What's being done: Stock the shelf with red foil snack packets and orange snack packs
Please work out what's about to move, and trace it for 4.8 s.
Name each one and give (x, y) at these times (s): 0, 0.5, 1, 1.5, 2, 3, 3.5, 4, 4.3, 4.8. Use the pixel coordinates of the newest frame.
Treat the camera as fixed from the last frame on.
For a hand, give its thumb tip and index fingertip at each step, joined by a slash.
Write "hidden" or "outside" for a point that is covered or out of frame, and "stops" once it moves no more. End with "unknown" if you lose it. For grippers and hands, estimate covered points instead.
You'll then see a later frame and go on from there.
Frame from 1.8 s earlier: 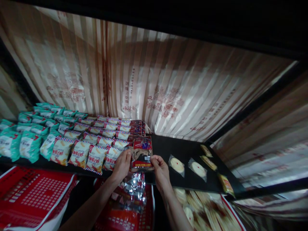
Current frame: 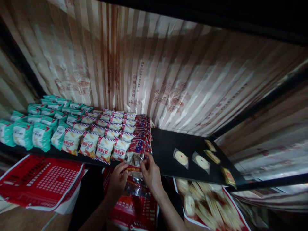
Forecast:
left hand: (126, 170)/(129, 167) (126, 170)/(128, 166) (125, 172)/(127, 167) (126, 172)/(126, 166) (127, 171)/(127, 166) (127, 160)/(127, 157) (127, 161)/(127, 158) unknown
right hand: (142, 162)/(143, 154) (140, 160)/(140, 151) (141, 163)/(141, 153) (142, 162)/(141, 153) (132, 154)/(135, 146) (138, 157)/(140, 147) (139, 157)/(141, 148) (140, 158)/(141, 148) (141, 157)/(142, 148) (142, 156)/(143, 148)

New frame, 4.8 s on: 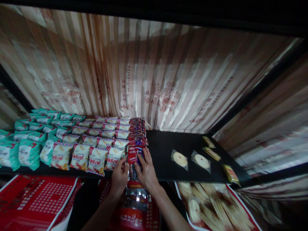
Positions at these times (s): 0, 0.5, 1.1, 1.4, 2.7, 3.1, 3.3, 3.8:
red foil snack packet: (135, 165) (135, 165) (137, 166) (139, 166) (142, 165) (143, 163) stops
left hand: (127, 163)/(127, 160) (133, 169)/(129, 158) (135, 170)/(132, 158) (136, 170)/(133, 158) (140, 167)/(132, 153) (140, 165)/(133, 152) stops
right hand: (137, 163)/(137, 154) (138, 162)/(136, 155) (141, 135)/(140, 132) (141, 130)/(142, 129) (146, 132)/(143, 130) (145, 129)/(143, 129) (143, 127)/(143, 128) (142, 127)/(143, 128)

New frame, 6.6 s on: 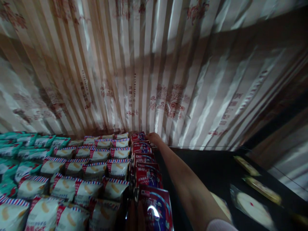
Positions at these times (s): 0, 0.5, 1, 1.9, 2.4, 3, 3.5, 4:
red foil snack packet: hidden hidden (154, 221) outside outside (152, 228) stops

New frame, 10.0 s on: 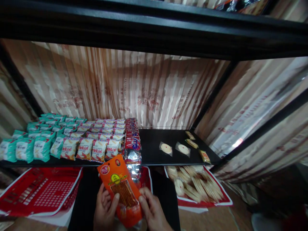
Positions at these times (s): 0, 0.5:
orange snack pack: (121, 191) (141, 166)
left hand: (117, 191)/(105, 183) (132, 165)/(124, 155)
right hand: (139, 196)/(137, 204) (155, 170)/(152, 172)

